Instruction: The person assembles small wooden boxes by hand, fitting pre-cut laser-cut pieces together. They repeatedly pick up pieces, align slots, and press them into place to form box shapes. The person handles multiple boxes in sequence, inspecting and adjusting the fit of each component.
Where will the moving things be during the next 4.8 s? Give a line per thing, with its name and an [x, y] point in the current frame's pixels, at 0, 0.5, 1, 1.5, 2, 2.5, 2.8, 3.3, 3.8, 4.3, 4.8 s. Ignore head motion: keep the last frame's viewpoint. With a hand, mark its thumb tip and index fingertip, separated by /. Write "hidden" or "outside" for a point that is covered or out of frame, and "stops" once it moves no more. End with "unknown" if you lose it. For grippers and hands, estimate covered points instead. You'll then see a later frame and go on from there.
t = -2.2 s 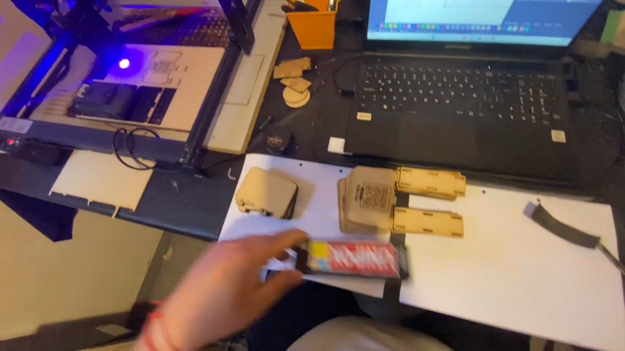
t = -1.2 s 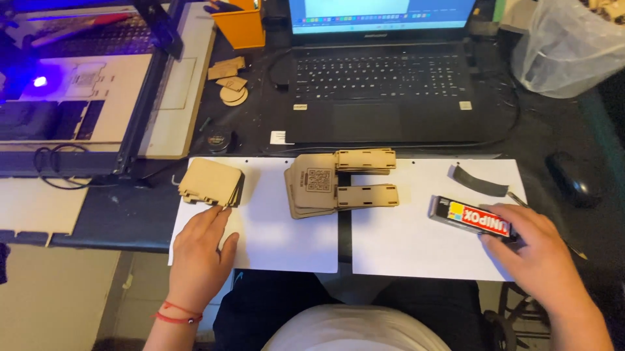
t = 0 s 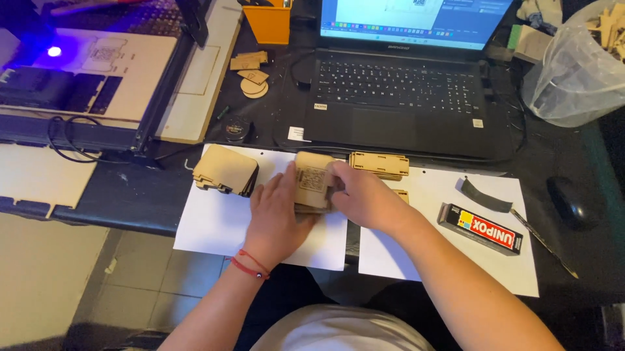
UNIPOX glue box: [479, 229] [476, 227] [480, 225] [488, 219] [492, 219] stops
slotted wooden strip: [381, 199] [381, 199] [382, 198] [398, 200] [397, 198] [409, 197] [441, 218] [434, 234] [417, 234] [409, 238] [399, 239]
left hand: [315, 220]/[290, 164] [306, 209]/[298, 168] [374, 217]/[389, 189] [391, 212]/[411, 189] [395, 213]/[411, 183] [408, 208]/[426, 182] [435, 230]/[446, 196] [442, 257]/[451, 215] [414, 250]/[427, 218] [402, 251]/[415, 220] [328, 201]/[317, 165]
right hand: [337, 196]/[332, 189] [451, 229]/[443, 203] [480, 244]/[485, 209] [486, 235]/[495, 206] [489, 233]/[509, 205] [493, 233]/[512, 209] [483, 249]/[502, 224] [435, 260]/[454, 229] [437, 262]/[456, 223] [432, 260]/[439, 234] [426, 257]/[425, 233]

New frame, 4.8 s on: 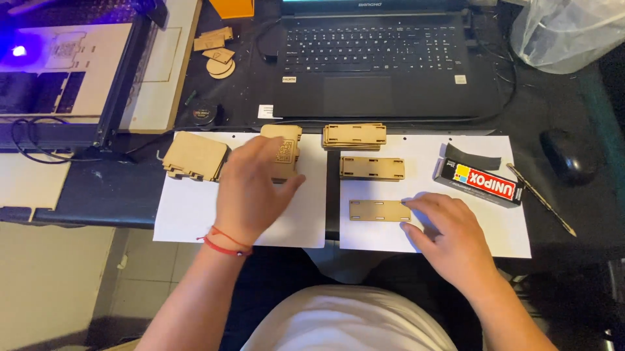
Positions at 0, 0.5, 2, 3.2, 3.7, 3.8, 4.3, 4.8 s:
wooden panel with engraved QR code: [281, 150] [278, 150] [489, 218] [407, 232] [410, 241] [411, 241] [416, 244] [404, 241]
slotted wooden strip: [380, 211] [381, 209] [384, 210] [410, 200] [414, 208] [414, 207] [417, 213] [413, 222]
left hand: [301, 179]/[286, 142] [284, 176]/[271, 141] [370, 224]/[371, 201] [387, 200]/[399, 191] [390, 217]/[404, 202] [391, 216]/[404, 202] [391, 227]/[405, 209] [382, 234]/[411, 228]
right hand: [408, 227]/[406, 202] [403, 229]/[401, 205] [507, 230]/[508, 230] [430, 230]/[424, 228] [435, 233]/[422, 222] [435, 234]/[422, 222] [438, 235]/[425, 222] [428, 233]/[428, 237]

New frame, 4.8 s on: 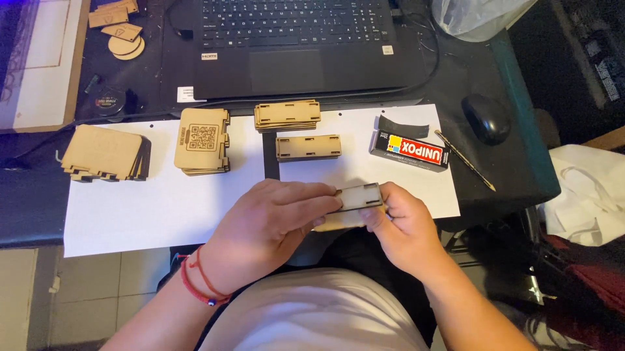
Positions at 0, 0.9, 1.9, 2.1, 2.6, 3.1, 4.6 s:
wooden panel with engraved QR code: [344, 218] [338, 180] [335, 177] [336, 179] [336, 181] [343, 175] [379, 171]
slotted wooden strip: [347, 199] [336, 190] [335, 185] [336, 188] [336, 191] [342, 184] [380, 160]
slotted wooden strip: [308, 146] [308, 146] [308, 146] [308, 146] [308, 146] [308, 146] [313, 176]
left hand: [313, 215]/[340, 205] [316, 201]/[322, 170] [317, 204]/[307, 165] [316, 205]/[308, 170] [315, 208]/[305, 171] [299, 167]/[301, 142] [299, 190]/[301, 162]
right hand: [364, 207]/[366, 211] [355, 188]/[355, 182] [359, 206]/[366, 168] [362, 201]/[366, 171] [359, 205]/[367, 171] [376, 185]/[376, 153] [400, 169]/[402, 164]

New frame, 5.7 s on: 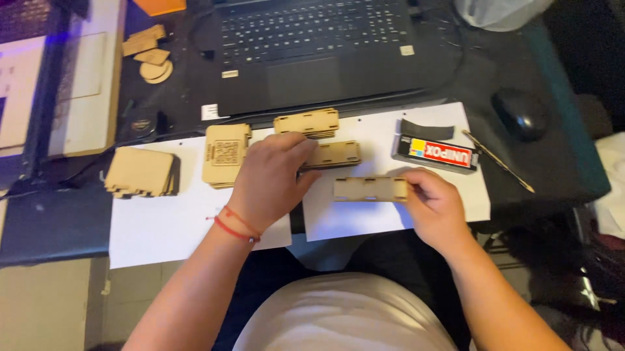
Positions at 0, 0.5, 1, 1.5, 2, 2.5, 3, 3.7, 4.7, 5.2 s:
slotted wooden strip: [328, 154] [344, 163] [370, 194] [370, 191] [368, 189] [367, 197] [366, 190] [369, 200] [369, 189] [369, 193]
left hand: [313, 174]/[313, 147] [331, 182]/[338, 149] [363, 207]/[368, 179] [363, 202]/[366, 174] [357, 200]/[364, 174] [357, 211]/[360, 180] [357, 206]/[359, 172] [371, 221]/[365, 185] [355, 204]/[348, 168] [332, 196]/[318, 151]
right hand: [400, 186]/[397, 182] [396, 187]/[393, 182] [399, 187]/[392, 183] [399, 188]/[391, 184] [398, 189]/[392, 182] [401, 202]/[391, 179] [396, 181]/[384, 173] [394, 190]/[383, 173] [399, 184]/[382, 174] [384, 197]/[375, 180]

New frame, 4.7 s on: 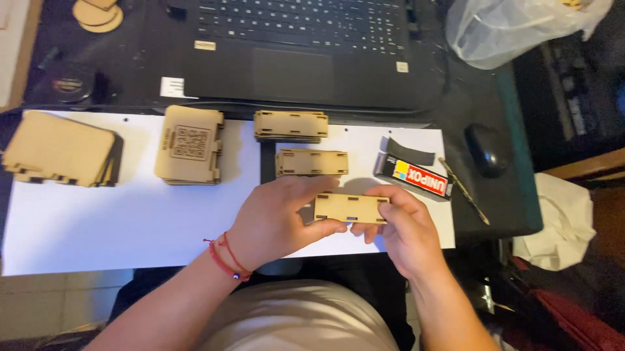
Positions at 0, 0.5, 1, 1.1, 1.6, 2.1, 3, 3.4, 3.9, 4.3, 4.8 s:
wooden panel with engraved QR code: hidden hidden hidden hidden hidden hidden hidden [369, 253] [387, 279] [381, 282] [391, 296]
slotted wooden strip: hidden hidden hidden hidden hidden hidden [346, 205] [350, 224] [368, 247] [365, 253] [371, 267]
slotted wooden strip: [352, 208] [346, 209] [342, 199] [342, 197] [337, 194] [345, 197] [347, 197] [343, 221] [365, 241] [362, 247] [369, 262]
left hand: [338, 225]/[336, 184] [321, 218]/[309, 163] [201, 185]/[188, 139] [196, 185]/[187, 141] [256, 209]/[263, 179] [340, 204]/[353, 194] [335, 206]/[353, 195] [340, 238]/[354, 217] outside/[380, 228] [374, 332]/[370, 234] [353, 344]/[331, 217]
right hand: [381, 206]/[365, 193] [361, 216]/[354, 197] [363, 209]/[351, 192] [362, 206]/[354, 195] [363, 200]/[360, 200] [365, 200]/[357, 195] [379, 210]/[381, 187] [390, 239]/[384, 194] [394, 326]/[369, 218] [411, 334]/[375, 220] [419, 319]/[397, 196]

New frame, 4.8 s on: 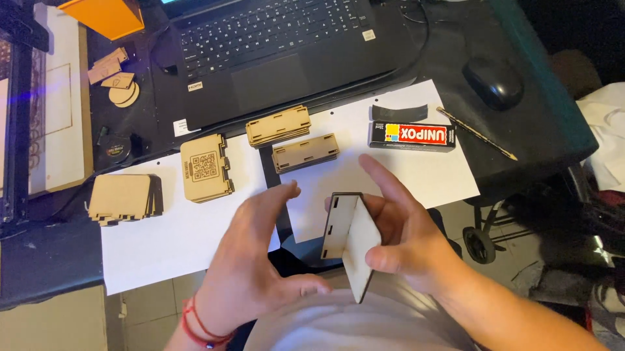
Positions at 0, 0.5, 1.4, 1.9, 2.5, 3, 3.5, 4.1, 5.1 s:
wooden panel with engraved QR code: [361, 248] [347, 288] [324, 326] [340, 335] [345, 335] [345, 334] [343, 345] [339, 335] [339, 218]
slotted wooden strip: [338, 226] [321, 253] [315, 273] [329, 292] [328, 293] [340, 295] [342, 308] [340, 294] [338, 245]
slotted wooden strip: [335, 222] [319, 247] hidden hidden hidden hidden hidden hidden [338, 248]
left hand: [330, 294]/[299, 192] [316, 255]/[318, 260] [319, 273]/[299, 302] [334, 293]/[310, 312] [334, 295]/[308, 310] [342, 297]/[330, 308] [343, 305]/[330, 321] [339, 289]/[316, 306] [296, 267]/[309, 239]
right hand: [373, 259]/[362, 158] [353, 338]/[357, 182] [388, 321]/[332, 246] [361, 295]/[347, 265] [363, 298]/[364, 279] [376, 284]/[338, 274] [365, 284]/[342, 281] [358, 251]/[351, 265] [374, 232]/[364, 214]

